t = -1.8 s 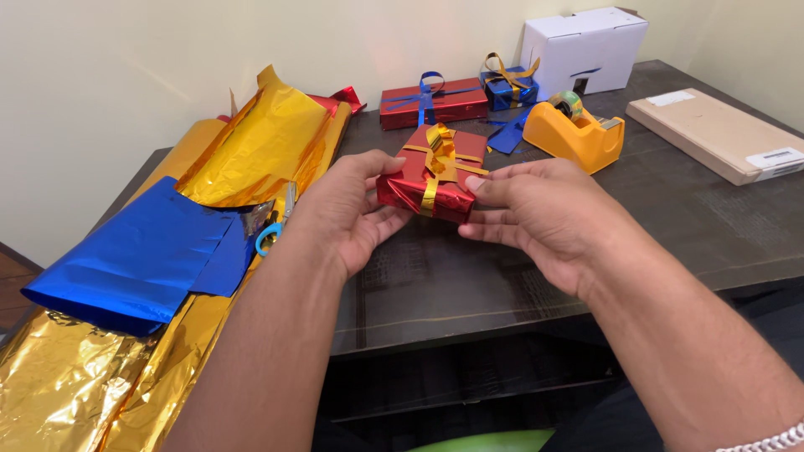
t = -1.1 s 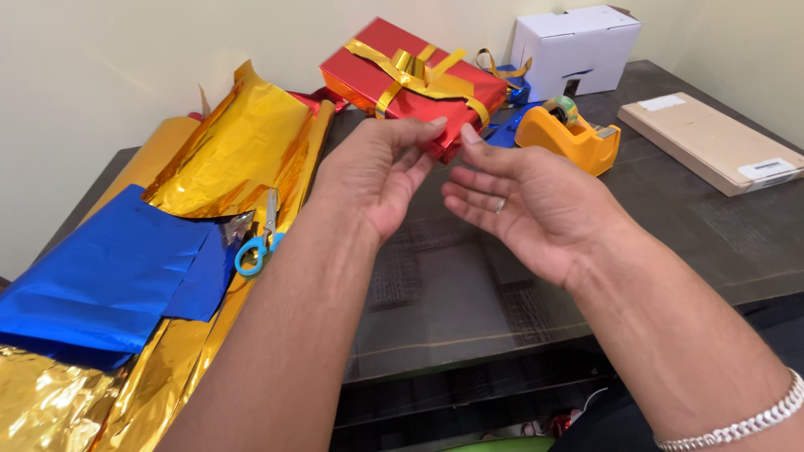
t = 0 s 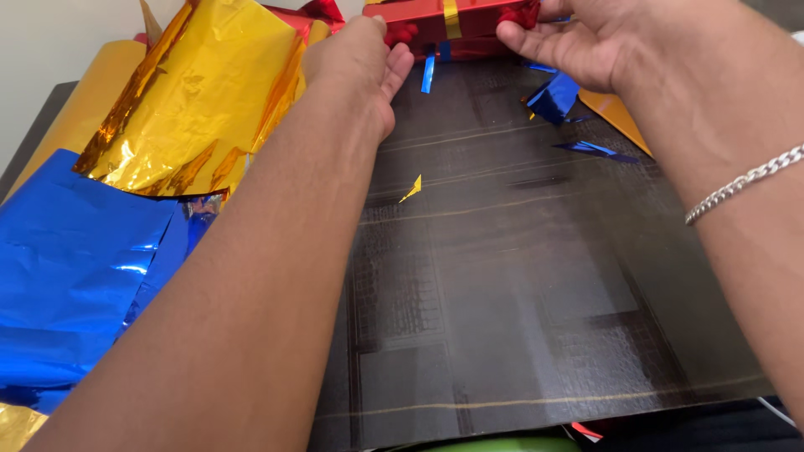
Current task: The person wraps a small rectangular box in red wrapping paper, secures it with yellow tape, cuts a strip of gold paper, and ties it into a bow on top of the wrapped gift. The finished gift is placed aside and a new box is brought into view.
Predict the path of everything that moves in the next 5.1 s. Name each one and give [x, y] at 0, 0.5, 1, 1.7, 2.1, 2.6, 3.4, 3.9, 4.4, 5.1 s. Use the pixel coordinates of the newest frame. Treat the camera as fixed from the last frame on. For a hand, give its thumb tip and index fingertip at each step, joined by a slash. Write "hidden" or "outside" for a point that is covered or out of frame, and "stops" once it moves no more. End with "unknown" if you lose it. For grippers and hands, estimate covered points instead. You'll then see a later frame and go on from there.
red gift box with gold bow: [452, 18] [456, 8] [425, 104] stops
flat tan cardboard box: [695, 158] [695, 158] [695, 158] [523, 115] [537, 115] [557, 26] [462, 129] [419, 175] [415, 195] [424, 198]
left hand: [375, 19]/[375, 31] [390, 4]/[387, 21] [463, 47]/[467, 65] [491, 82]/[487, 123] [504, 90]/[502, 121] [538, 91]/[508, 78] [420, 116]/[451, 151] [407, 150]/[447, 175] [409, 196]/[411, 201] [415, 222]/[390, 215]
right hand: outside outside [499, 31]/[501, 23] [551, 119]/[611, 92] [559, 122]/[579, 125] [581, 43]/[601, 14] [455, 167]/[496, 123] [417, 236]/[427, 183] [417, 254]/[425, 203] [431, 256]/[435, 216]

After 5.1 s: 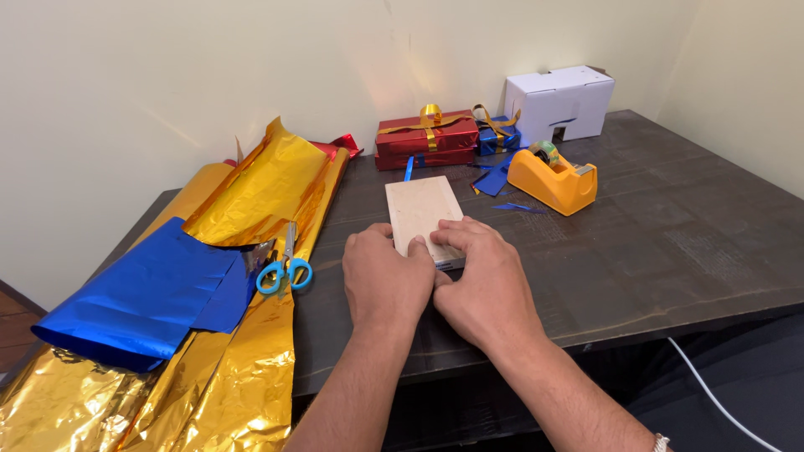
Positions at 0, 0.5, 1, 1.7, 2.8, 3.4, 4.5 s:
orange tape dispenser: [553, 180] [553, 180] [553, 180] [562, 178] [614, 192] stops
blue foil sheet: [142, 296] [142, 296] [142, 296] [142, 296] [142, 296] [191, 299] [146, 296]
small gold foil sheet: [258, 190] [258, 190] [258, 190] [258, 190] [258, 190] [258, 190] [274, 172]
left hand: [419, 242]/[395, 236] [416, 239]/[394, 229] [417, 239]/[396, 228] [422, 242]/[397, 231] [365, 215]/[346, 209] [251, 230]/[218, 233] [278, 195]/[252, 187]
right hand: [433, 272]/[436, 236] [455, 265]/[446, 231] [518, 209]/[560, 173] [561, 202]/[624, 165] [416, 226]/[419, 193] [332, 281]/[331, 262] [358, 263]/[366, 240]

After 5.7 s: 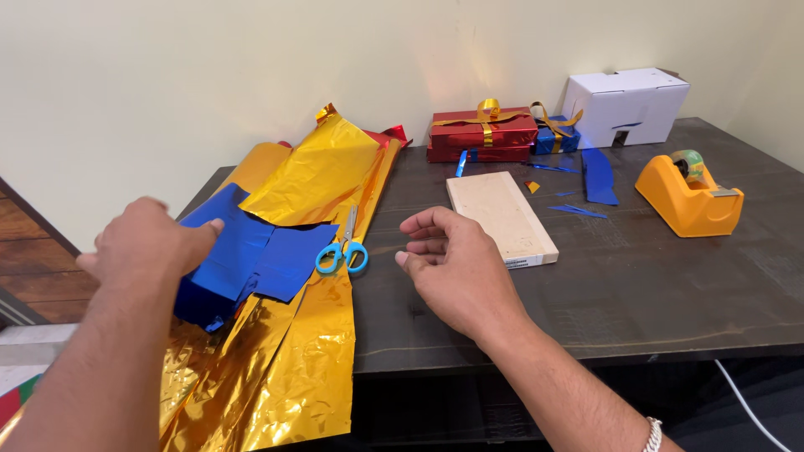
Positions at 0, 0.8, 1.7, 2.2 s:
blue foil sheet: [239, 257] [266, 262] [233, 234] [206, 214]
large gold and red wrapping sheets: [251, 358] [256, 353] [260, 327] [228, 324]
left hand: [218, 231]/[166, 222] [238, 253]/[228, 226] [221, 268]/[194, 234] [203, 246]/[184, 227]
right hand: [401, 256]/[407, 236] [363, 280]/[371, 259] [353, 285]/[369, 281] [306, 286]/[318, 267]

